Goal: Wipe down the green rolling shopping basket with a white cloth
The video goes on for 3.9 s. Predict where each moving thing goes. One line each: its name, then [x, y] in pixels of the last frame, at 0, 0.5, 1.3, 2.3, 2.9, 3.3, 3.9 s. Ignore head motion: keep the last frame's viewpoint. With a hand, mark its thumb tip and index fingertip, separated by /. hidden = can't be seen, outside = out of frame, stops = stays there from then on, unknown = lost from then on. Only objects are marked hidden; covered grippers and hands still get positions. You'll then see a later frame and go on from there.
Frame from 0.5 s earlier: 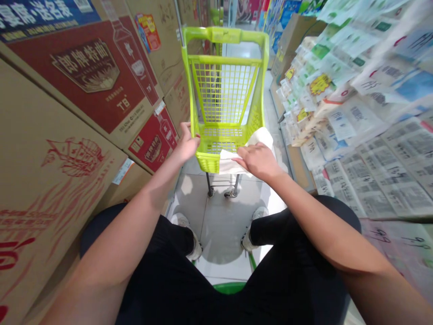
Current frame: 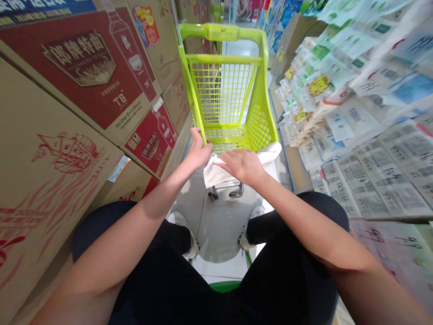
white cloth: [254, 157] [238, 156] [235, 155] [265, 153] [287, 131] [291, 124] [288, 124]
left hand: [211, 148]/[204, 134] [198, 140]/[192, 128] [183, 133]/[183, 119] [233, 164]/[232, 141] unknown
right hand: [217, 165]/[225, 161] [221, 163]/[231, 160] [244, 158]/[232, 154] [243, 172]/[253, 165] [270, 158]/[276, 156] [285, 147]/[280, 151] [301, 117]/[287, 125]

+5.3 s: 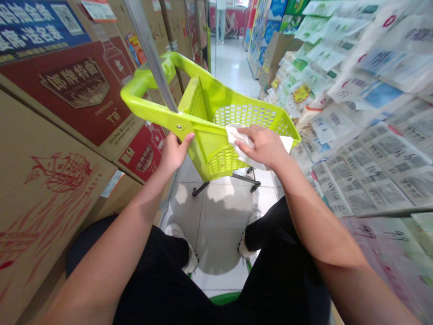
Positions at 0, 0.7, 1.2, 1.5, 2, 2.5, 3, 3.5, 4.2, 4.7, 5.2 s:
white cloth: [252, 144] [249, 150] [249, 149] [249, 149] [256, 148] [254, 147] [265, 148] [233, 146] [219, 144] [262, 146] [240, 143]
left hand: [193, 134]/[188, 132] [198, 139]/[194, 135] [200, 140]/[196, 137] [199, 140]/[195, 137] [200, 140]/[196, 138] [200, 140]/[197, 137] [198, 140]/[194, 139] [192, 139]/[188, 138] [199, 143]/[196, 138] [188, 139]/[184, 138] [194, 138]/[193, 134]
right hand: [240, 138]/[239, 130] [222, 133]/[219, 121] [229, 126]/[232, 132] [228, 124]/[234, 126] [233, 132]/[228, 130] [215, 130]/[211, 119] [249, 128]/[252, 138] [232, 132]/[235, 135] [215, 135]/[221, 134] [267, 134]/[268, 142] [216, 131]/[220, 132]

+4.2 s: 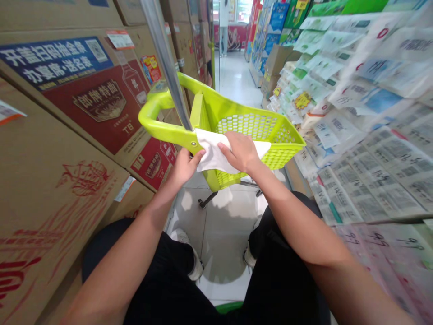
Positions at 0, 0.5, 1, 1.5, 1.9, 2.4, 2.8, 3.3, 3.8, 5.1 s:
white cloth: [223, 151] [265, 152] [243, 150] [244, 151] [252, 152] [259, 152] [274, 151] [250, 152] [244, 150] [230, 151]
left hand: [205, 150]/[202, 145] [195, 147]/[191, 146] [200, 146]/[199, 142] [198, 148]/[195, 148] [203, 149]/[200, 147] [196, 148]/[190, 149] [201, 150]/[198, 147] [203, 153]/[194, 151] [212, 158]/[199, 145] [213, 158]/[200, 146]
right hand: [219, 143]/[225, 141] [269, 141]/[271, 148] [221, 139]/[224, 139] [253, 141]/[255, 147] [252, 139]/[251, 145] [255, 139]/[256, 145] [248, 139]/[248, 144] [253, 141]/[254, 143] [244, 143]/[247, 142] [231, 150]/[234, 139]

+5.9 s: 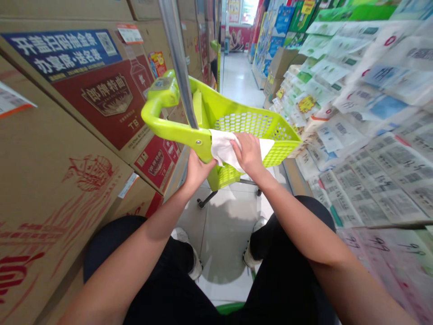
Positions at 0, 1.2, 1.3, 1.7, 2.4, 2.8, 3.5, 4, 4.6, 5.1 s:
white cloth: [233, 150] [241, 153] [253, 154] [256, 154] [265, 155] [246, 153] [265, 154] [242, 152] [281, 154] [260, 154]
left hand: [217, 158]/[208, 145] [214, 157]/[203, 146] [212, 156]/[202, 146] [215, 158]/[206, 148] [210, 156]/[201, 146] [220, 159]/[210, 148] [207, 154]/[199, 144] [220, 160]/[209, 148] [213, 157]/[203, 146] [213, 156]/[203, 147]
right hand: [232, 142]/[231, 137] [241, 144]/[243, 144] [253, 146]/[256, 146] [255, 147]/[257, 146] [267, 148]/[269, 148] [249, 147]/[248, 145] [266, 149]/[267, 147] [243, 142]/[245, 146] [252, 139]/[253, 147] [262, 138]/[264, 147]

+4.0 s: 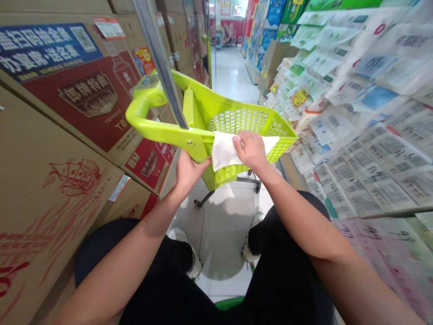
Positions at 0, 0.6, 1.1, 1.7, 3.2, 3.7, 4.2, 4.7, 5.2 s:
green rolling shopping basket: [218, 135] [215, 134] [214, 134] [213, 130] [210, 130] [212, 130] stops
white cloth: [234, 149] [273, 149] [252, 150] [219, 146] [260, 147] [226, 146] [258, 146] [257, 148] [236, 147]
left hand: [211, 158]/[200, 147] [204, 156]/[193, 145] [204, 155]/[194, 146] [203, 153]/[193, 141] [196, 152]/[189, 145] [197, 153]/[189, 144] [195, 151]/[187, 143] [196, 152]/[187, 142] [200, 153]/[190, 144]
right hand: [234, 139]/[237, 143] [244, 135]/[245, 144] [254, 134]/[257, 143] [220, 136]/[226, 143] [252, 134]/[252, 142] [219, 136]/[223, 140] [264, 132]/[264, 139] [256, 135]/[257, 142] [233, 134]/[235, 141]

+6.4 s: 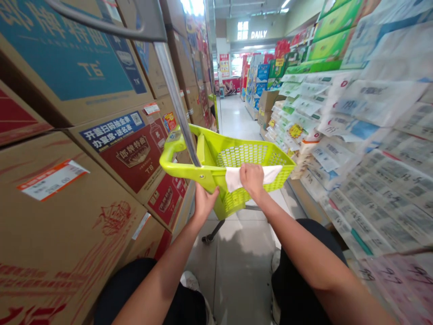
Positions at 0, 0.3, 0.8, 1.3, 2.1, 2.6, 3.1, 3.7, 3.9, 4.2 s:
white cloth: [248, 177] [250, 178] [239, 178] [232, 178] [232, 180] [249, 178] [262, 177] [269, 174] [264, 175] [255, 176]
left hand: [218, 186]/[207, 175] [217, 188]/[207, 179] [216, 186]/[206, 176] [218, 187]/[208, 177] [219, 192]/[210, 181] [216, 191]/[209, 181] [217, 189]/[208, 180] [211, 188]/[204, 181] [208, 187]/[199, 179] [217, 191]/[206, 184]
right hand: [244, 165]/[242, 172] [246, 166]/[247, 172] [238, 169]/[239, 173] [226, 170]/[227, 174] [229, 174]/[228, 174] [240, 176]/[241, 174] [259, 167]/[259, 173] [270, 166]/[269, 172] [255, 172]/[254, 171] [249, 170]/[242, 170]

